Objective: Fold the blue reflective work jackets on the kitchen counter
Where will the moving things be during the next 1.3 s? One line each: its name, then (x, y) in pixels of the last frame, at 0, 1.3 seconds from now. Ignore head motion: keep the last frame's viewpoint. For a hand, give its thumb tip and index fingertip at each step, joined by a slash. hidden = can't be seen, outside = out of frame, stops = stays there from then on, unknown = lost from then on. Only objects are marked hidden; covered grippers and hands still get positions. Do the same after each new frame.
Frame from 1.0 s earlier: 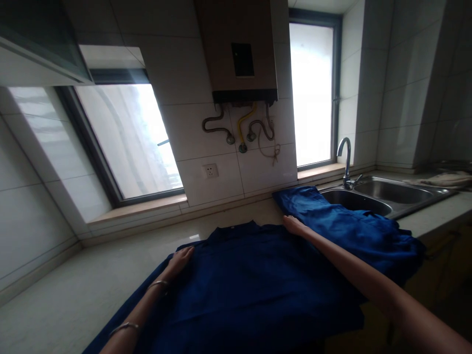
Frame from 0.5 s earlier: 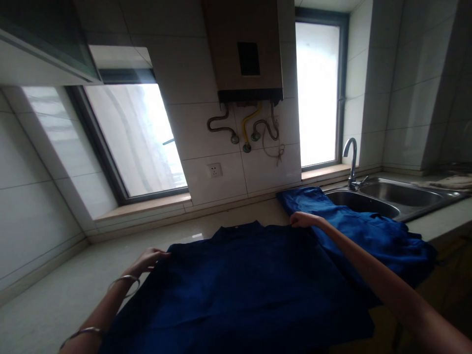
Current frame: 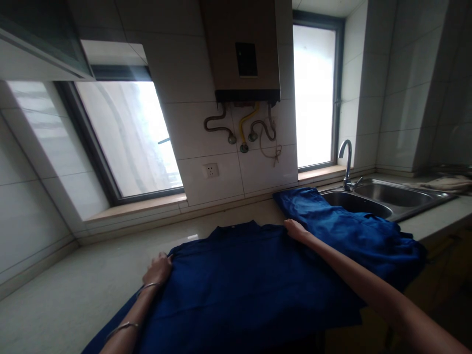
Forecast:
blue reflective work jacket: (240, 285) (229, 296)
left hand: (173, 255)/(170, 259) (184, 289)/(178, 275)
right hand: (291, 230)/(286, 230) (260, 256)/(259, 245)

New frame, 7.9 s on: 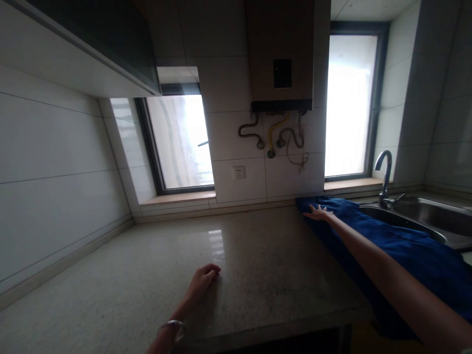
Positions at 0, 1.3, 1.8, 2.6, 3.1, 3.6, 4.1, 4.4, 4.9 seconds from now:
blue reflective work jacket: (383, 254) hidden (391, 256) (393, 261) (393, 261) (396, 263) (397, 267) (379, 265) (297, 271)
left hand: (216, 273)/(221, 272) (216, 273)/(221, 274) (215, 274)/(221, 275) (215, 274)/(221, 276) (216, 274)/(221, 276) (216, 274)/(221, 276) (216, 272)/(221, 275) (217, 269)/(220, 271) (209, 252)/(198, 251)

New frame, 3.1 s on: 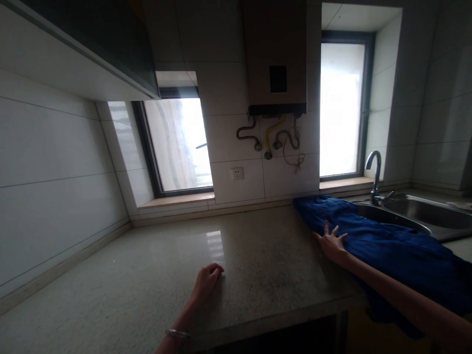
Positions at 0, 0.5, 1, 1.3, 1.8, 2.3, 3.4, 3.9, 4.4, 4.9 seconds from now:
blue reflective work jacket: (383, 254) (385, 252) (385, 256) (369, 254) (295, 263) (286, 267) (286, 269) (285, 269) (278, 268) (265, 253)
left hand: (219, 270)/(224, 273) (219, 270)/(223, 272) (219, 269)/(223, 271) (220, 266)/(222, 268) (212, 250)/(201, 250) (204, 250)/(200, 257) (193, 259)/(190, 261) (196, 250)/(195, 256) (222, 243)/(214, 245) (214, 248)/(197, 250)
right hand: (324, 242)/(314, 229) (309, 230)/(310, 216) (311, 234)/(310, 231) (299, 245)/(293, 238) (265, 301)/(252, 287) (341, 231)/(342, 225) unknown

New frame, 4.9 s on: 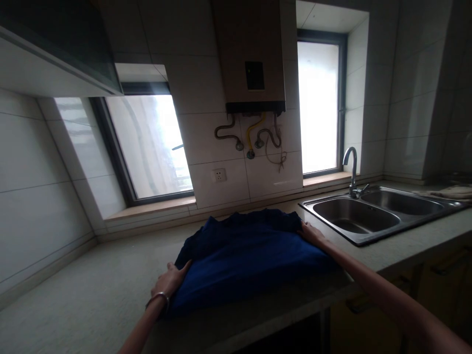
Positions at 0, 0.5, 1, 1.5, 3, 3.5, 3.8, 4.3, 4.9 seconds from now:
blue reflective work jacket: (247, 260) (237, 255) (238, 252) (238, 254) (239, 252) (247, 269) (251, 292) stops
left hand: (190, 260)/(172, 265) (177, 262)/(159, 267) (179, 260)/(163, 264) (178, 258)/(164, 262) (172, 253)/(169, 249) unknown
right hand: (300, 229)/(301, 225) (287, 224)/(288, 222) (291, 224)/(291, 222) (291, 224)/(291, 221) (301, 215)/(298, 215) (355, 264)/(356, 271) unknown

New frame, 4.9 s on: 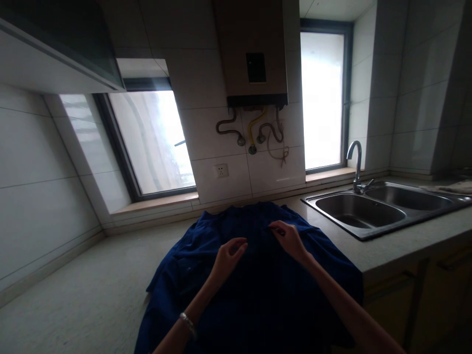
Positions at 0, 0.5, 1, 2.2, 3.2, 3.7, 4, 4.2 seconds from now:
left hand: (245, 246)/(246, 240) (250, 250)/(249, 246) (252, 253)/(258, 248) (253, 250)/(254, 259) (201, 225)/(196, 234) unknown
right hand: (273, 232)/(268, 230) (254, 257)/(260, 250) (253, 261)/(259, 256) (256, 266)/(256, 271) (284, 240)/(277, 240) (270, 246)/(266, 244) (266, 252)/(262, 246) (265, 253)/(262, 247)

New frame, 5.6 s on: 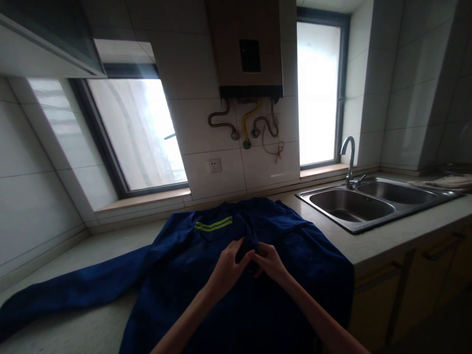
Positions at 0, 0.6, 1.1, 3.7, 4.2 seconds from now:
left hand: (250, 251)/(250, 240) (245, 253)/(254, 250) (245, 250)/(251, 253) (208, 256)/(209, 247) (208, 257)/(208, 247)
right hand: (251, 254)/(248, 252) (252, 252)/(250, 259) (253, 256)/(252, 263) (300, 203)/(300, 195) unknown

